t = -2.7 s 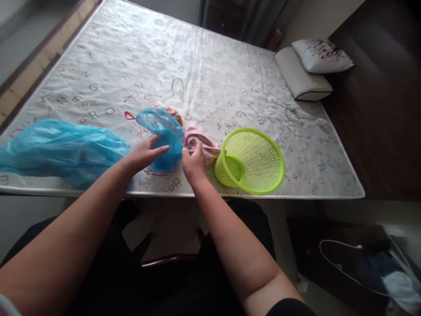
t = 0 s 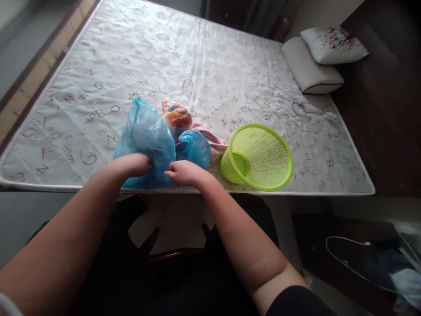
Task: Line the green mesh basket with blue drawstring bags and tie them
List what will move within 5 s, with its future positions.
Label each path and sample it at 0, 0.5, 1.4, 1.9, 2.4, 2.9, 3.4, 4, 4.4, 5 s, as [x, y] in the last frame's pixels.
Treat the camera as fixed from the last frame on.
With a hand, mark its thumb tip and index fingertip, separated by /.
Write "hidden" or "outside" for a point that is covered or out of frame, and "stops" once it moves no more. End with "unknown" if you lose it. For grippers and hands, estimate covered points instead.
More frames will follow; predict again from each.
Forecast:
blue drawstring bag: [147, 143] [158, 136] [161, 132] [160, 133] [157, 139] [156, 140] [160, 141] [158, 143] [152, 141] [157, 145]
right hand: [163, 173]/[173, 180] [166, 152]/[172, 153] [193, 135]/[193, 136] [167, 153]/[170, 148] [183, 144]/[184, 146] [181, 146]/[182, 143] [210, 135]/[206, 134] [190, 160]/[189, 159] [167, 155]/[173, 136] [206, 134]/[211, 125]

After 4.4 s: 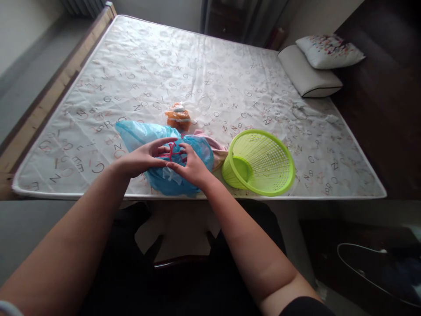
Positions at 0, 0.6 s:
left hand: [170, 164]/[177, 140] [154, 139]/[151, 133]
right hand: [170, 162]/[176, 145] [207, 142]/[212, 133]

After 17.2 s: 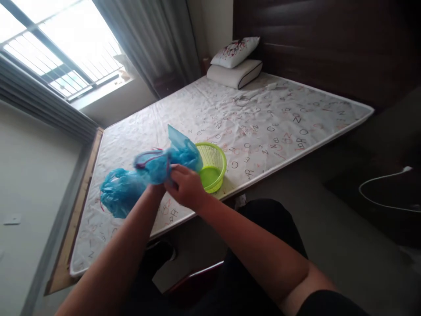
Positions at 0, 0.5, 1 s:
blue drawstring bag: [171, 158] [208, 164] [201, 162]
right hand: [165, 179]/[168, 181] [218, 155]/[220, 154] [228, 155]/[229, 153]

